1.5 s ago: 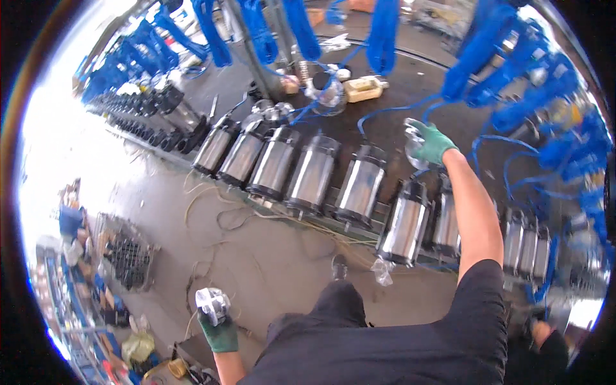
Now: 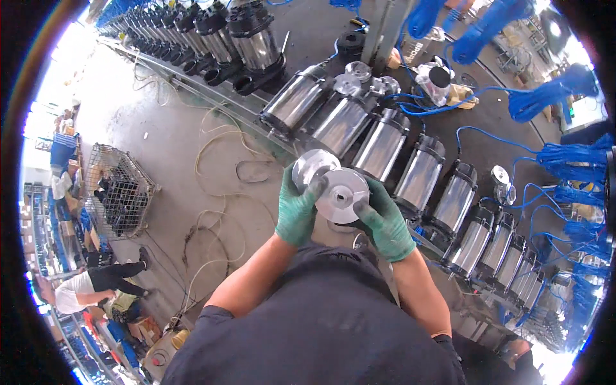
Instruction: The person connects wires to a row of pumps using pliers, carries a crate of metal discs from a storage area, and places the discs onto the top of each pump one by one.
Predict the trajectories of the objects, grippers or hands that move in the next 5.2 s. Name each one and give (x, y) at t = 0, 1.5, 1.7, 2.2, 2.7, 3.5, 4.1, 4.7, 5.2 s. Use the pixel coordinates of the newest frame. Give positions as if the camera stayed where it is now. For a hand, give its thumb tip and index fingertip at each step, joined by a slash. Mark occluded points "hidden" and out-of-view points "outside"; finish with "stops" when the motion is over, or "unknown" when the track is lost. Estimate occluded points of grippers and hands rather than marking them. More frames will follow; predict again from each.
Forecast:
silver metal impeller disc: (342, 195) (246, 155) (259, 157) (282, 156) (283, 147) (288, 149) (270, 138) stops
silver metal impeller disc: (314, 168) (208, 140) (194, 142) (190, 143) (192, 143) (193, 135) (205, 115) (274, 156) (314, 177)
left hand: (325, 182)/(311, 159) (212, 147)/(214, 135) (198, 148)/(199, 138) (192, 148)/(193, 137) (194, 148)/(196, 138) (195, 141)/(199, 131) (197, 110)/(224, 118) (259, 164)/(277, 149) (298, 142)/(323, 139)
right hand: (358, 209)/(356, 180) (240, 172)/(266, 159) (252, 173)/(275, 164) (280, 160)/(295, 163) (275, 152)/(290, 153) (283, 146)/(300, 154) (219, 138)/(227, 127) (279, 171)/(291, 173) (305, 181)/(323, 189)

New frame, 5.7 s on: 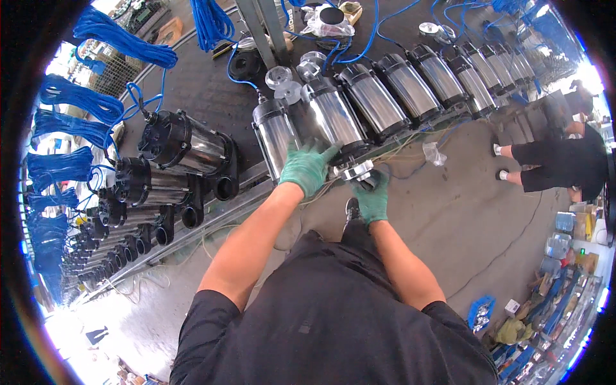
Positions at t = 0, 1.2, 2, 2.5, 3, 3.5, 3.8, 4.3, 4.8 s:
silver metal impeller disc: (308, 70) (308, 70) (305, 62) (372, 157) (388, 189) (401, 156) (401, 155) (403, 144) (401, 143)
left hand: (323, 165)/(339, 142) (329, 170)/(339, 143) (305, 128)/(285, 114) (363, 144)/(376, 131) (389, 180)/(399, 166) (373, 147)/(387, 127) (372, 146)/(387, 129) (379, 146)/(394, 130) (381, 147)/(392, 129)
right hand: (353, 182)/(368, 170) (360, 150)/(363, 138) (325, 58)/(329, 58) (397, 157)/(376, 147) (395, 200)/(388, 180) (396, 166)/(410, 154) (394, 166)/(410, 153) (398, 152)/(401, 145) (410, 149)/(410, 145)

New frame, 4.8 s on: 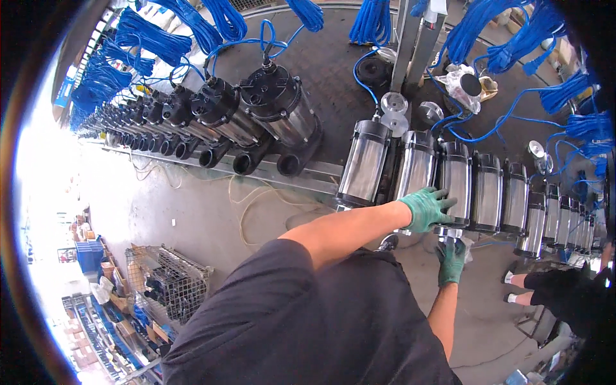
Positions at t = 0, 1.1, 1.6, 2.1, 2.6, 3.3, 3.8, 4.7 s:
silver metal impeller disc: (394, 123) (409, 112) (421, 217) (463, 264) (472, 248) (478, 241) stops
left hand: (434, 227)/(452, 219) (299, 229)/(304, 221) (409, 196)/(423, 191) (446, 240)/(450, 230) (464, 226)/(484, 221) (462, 229)/(480, 225) (463, 235)/(482, 225) (398, 115)/(391, 111)
right hand: (452, 241)/(454, 238) (411, 107)/(416, 101) (444, 234)/(442, 214) (465, 275)/(467, 257) (473, 254)/(470, 245) (481, 245)/(472, 236) (477, 244)/(470, 238) (498, 284)/(492, 279)

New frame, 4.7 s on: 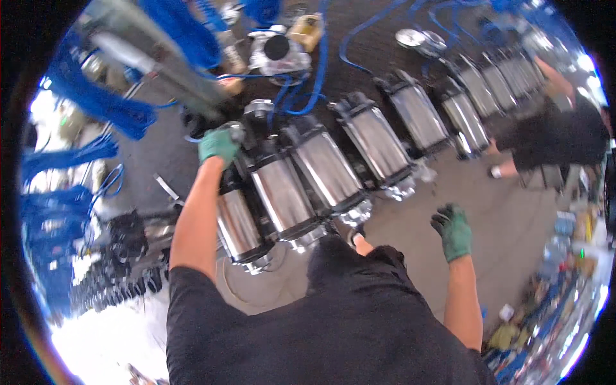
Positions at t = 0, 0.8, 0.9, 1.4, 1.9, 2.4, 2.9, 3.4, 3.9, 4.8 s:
silver metal impeller disc: (232, 133) (423, 180) (426, 174) (442, 174) (428, 171) (422, 159) (430, 162) (432, 162) hidden hidden
silver metal impeller disc: (259, 110) (259, 110) (259, 110) (259, 110) (259, 110) (259, 110) (259, 110) (250, 109) (331, 117) (482, 176)
left hand: (236, 137)/(231, 138) (411, 168)/(408, 153) (417, 164)/(413, 158) (440, 182)/(446, 164) (414, 154)/(431, 140) (415, 157)/(433, 142) (391, 133)/(402, 113) (247, 117)/(244, 102) (311, 123)/(303, 98) (463, 150)/(479, 130)
right hand: (458, 207)/(448, 204) (453, 194)/(431, 163) (451, 186)/(436, 162) (447, 178)/(444, 171) (435, 174)/(436, 169) (432, 164)/(430, 161) (444, 164)/(435, 158) (485, 170)/(474, 167) (446, 130)/(432, 121) (488, 186)/(486, 175)

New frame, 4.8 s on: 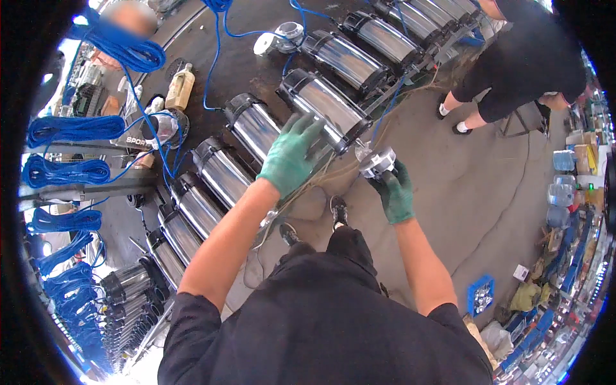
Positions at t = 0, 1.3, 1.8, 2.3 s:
silver metal impeller disc: (378, 163) (364, 146) stops
left hand: (315, 151)/(324, 120) (341, 140)/(361, 121) (340, 141)/(362, 120) (351, 143)/(362, 120)
right hand: (386, 173)/(388, 157) (368, 155)/(373, 143) (368, 159)/(376, 143) (373, 155)/(377, 144)

